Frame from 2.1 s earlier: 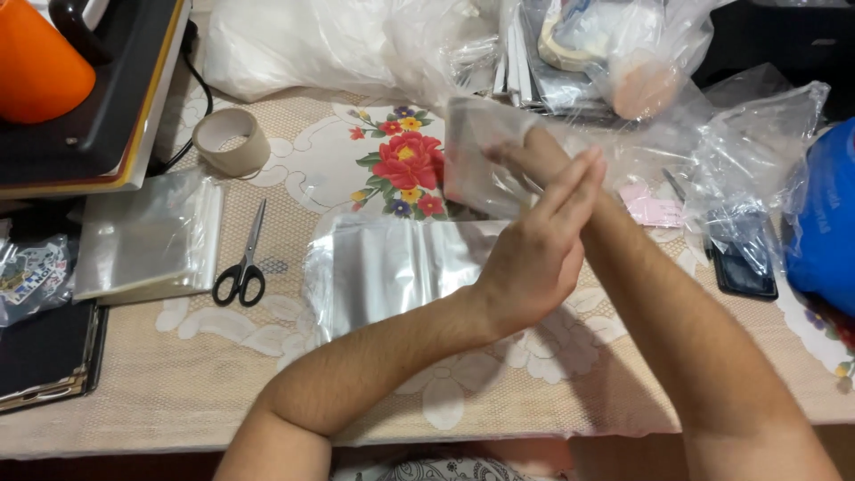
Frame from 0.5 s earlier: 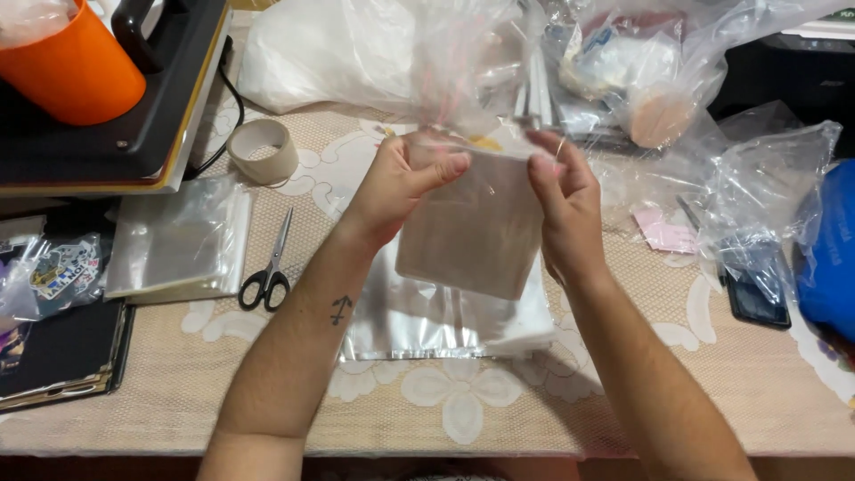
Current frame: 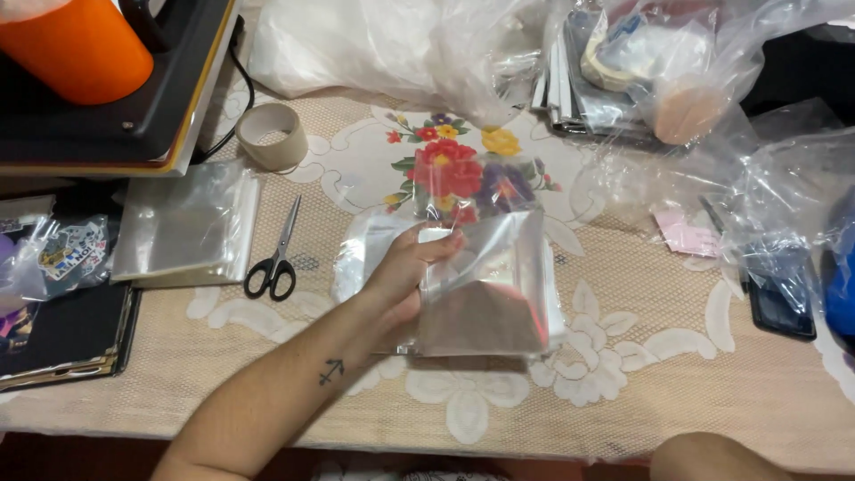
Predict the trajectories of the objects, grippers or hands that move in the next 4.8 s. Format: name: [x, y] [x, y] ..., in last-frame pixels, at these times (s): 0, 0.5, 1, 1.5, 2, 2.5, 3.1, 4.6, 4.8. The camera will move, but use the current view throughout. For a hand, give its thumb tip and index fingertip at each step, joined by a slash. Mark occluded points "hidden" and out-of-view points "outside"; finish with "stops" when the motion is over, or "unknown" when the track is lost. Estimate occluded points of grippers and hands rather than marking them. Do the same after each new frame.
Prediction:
small pack of clear plastic sleeves in a clear bag: [484, 287] [466, 285] [464, 283] [436, 309] [436, 312] [442, 309] [468, 287] [454, 250] [479, 236]
left hand: [456, 235]/[450, 229] [435, 229]/[431, 219] [432, 226]/[414, 201] [414, 237]/[409, 209] [410, 247]/[415, 227] [410, 238]/[409, 220] [411, 221]/[401, 201] [435, 124]/[431, 128] [390, 114]/[381, 113]
right hand: [697, 329]/[676, 318] [634, 263]/[639, 281] [487, 178]/[510, 203] [313, 122]/[327, 132] [306, 134]/[319, 141] [276, 109]/[280, 113] [484, 210]/[509, 185] [590, 196]/[642, 146] [642, 174]/[712, 137]

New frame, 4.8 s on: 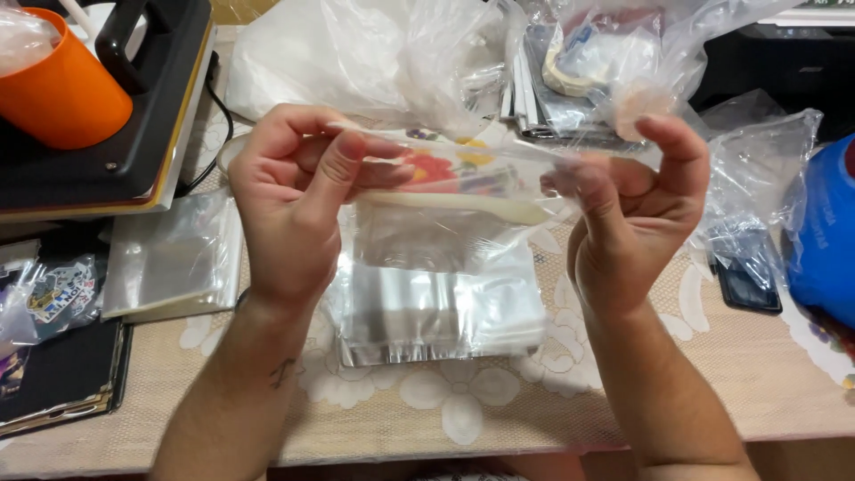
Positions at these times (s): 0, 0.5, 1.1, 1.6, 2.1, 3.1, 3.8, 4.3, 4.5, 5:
small pack of clear plastic sleeves in a clear bag: [448, 234] [482, 293] [466, 276] [454, 332] [450, 324] [443, 319] [446, 324] [440, 327] [442, 326] [430, 327]
left hand: [357, 134]/[350, 133] [369, 283]/[407, 165] [448, 234]/[448, 205] [430, 279]/[424, 260] [410, 260]/[417, 255] [388, 219]/[385, 213] [392, 331]/[398, 326] [397, 347]/[409, 333] [419, 270]/[426, 270] [426, 288]/[460, 270]
right hand: [584, 168]/[639, 131] [591, 146]/[663, 121] [715, 104]/[741, 70] [512, 253]/[540, 212] [492, 251]/[511, 218] [472, 212]/[492, 176] [495, 296]/[483, 272] [484, 381]/[476, 295] [485, 378]/[476, 296] [488, 365]/[483, 289]

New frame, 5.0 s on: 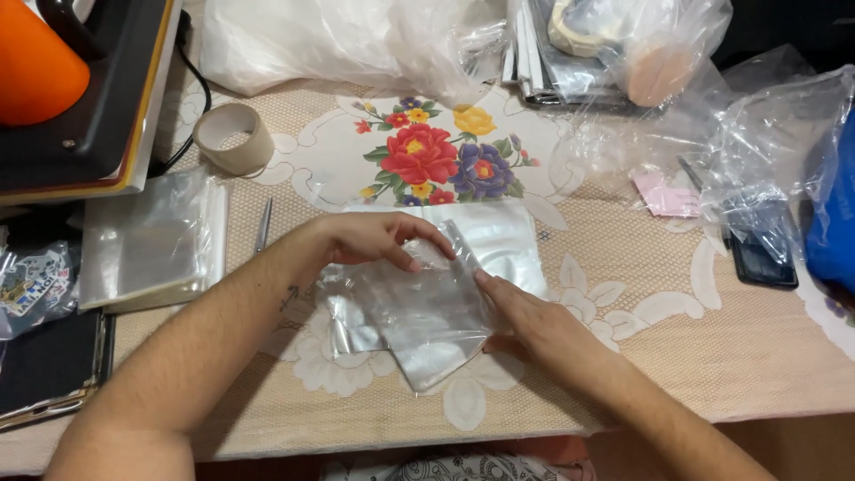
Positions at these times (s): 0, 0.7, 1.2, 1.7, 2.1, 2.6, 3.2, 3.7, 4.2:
small pack of clear plastic sleeves in a clear bag: [425, 310] [424, 273] [427, 278] [425, 278] [424, 276] [426, 273] [428, 270] [432, 283] [301, 216]
left hand: [420, 268]/[456, 249] [408, 289]/[402, 228] [426, 312]/[419, 243] [436, 328]/[423, 244] [439, 326]/[424, 244] [440, 325]/[425, 244] [387, 250]/[368, 215] [393, 254]/[371, 217] [217, 270]/[233, 238]
right hand: [486, 348]/[481, 269] [455, 268]/[452, 270] [435, 264]/[434, 270] [426, 271]/[433, 279] [422, 274]/[436, 278] [429, 271]/[451, 255] [456, 242]/[483, 214] [433, 267]/[434, 251] [314, 215]/[322, 209]

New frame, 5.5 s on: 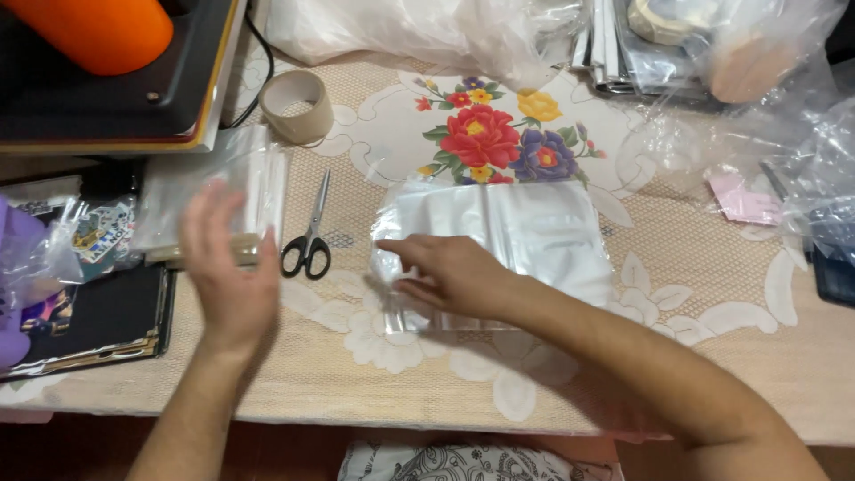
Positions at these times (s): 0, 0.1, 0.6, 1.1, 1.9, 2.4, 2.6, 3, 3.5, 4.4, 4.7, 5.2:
large shiny pack of clear plastic bags: [494, 251] [494, 251] [520, 261] [508, 256] [525, 258] [524, 252] [520, 254] [515, 255] [517, 254] [497, 247] [499, 255] [502, 256]
left hand: [271, 226]/[245, 196] [383, 260]/[377, 225] [556, 210]/[519, 183] [532, 211]/[506, 201] [490, 201]/[452, 202] [574, 261]/[572, 201] [550, 341]/[559, 240] [542, 318]/[542, 256] [564, 319]/[556, 280] [534, 275]/[524, 270] [535, 266]/[523, 261] [526, 269]/[529, 266]
right hand: [395, 283]/[378, 242] [467, 261]/[456, 223] [571, 327]/[561, 212] [536, 332]/[520, 240] [486, 323]/[482, 274] [608, 221]/[609, 221] [591, 230]/[598, 215] [571, 265]/[574, 230] [582, 236]/[585, 229] [550, 273]/[556, 226] [560, 250]/[567, 224] [554, 239]/[551, 243]

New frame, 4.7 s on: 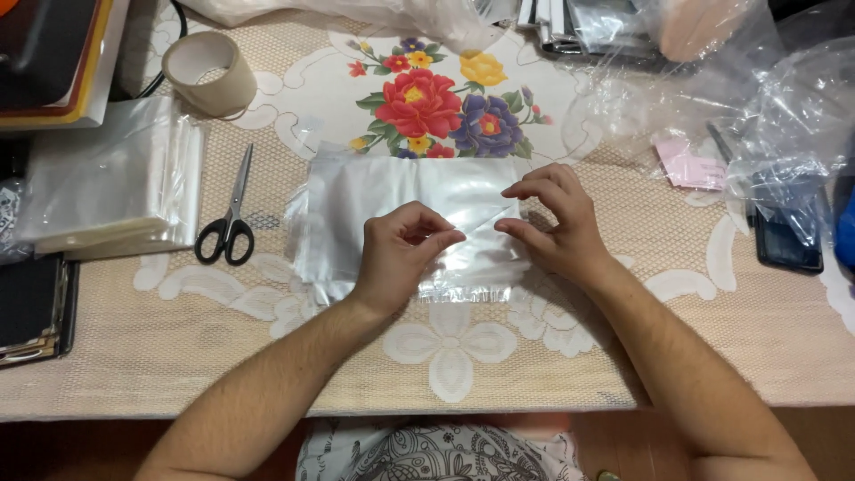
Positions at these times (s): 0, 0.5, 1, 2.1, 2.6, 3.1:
left hand: [466, 238]/[455, 233] [459, 241]/[462, 238] [450, 244]/[485, 232] [477, 258]/[475, 241] [446, 225]/[453, 213] [451, 231]/[462, 223]
right hand: [495, 221]/[501, 192] [490, 209]/[488, 213] [509, 269]/[505, 222] [501, 237]/[495, 228] [509, 241]/[507, 203] [513, 234]/[508, 227]

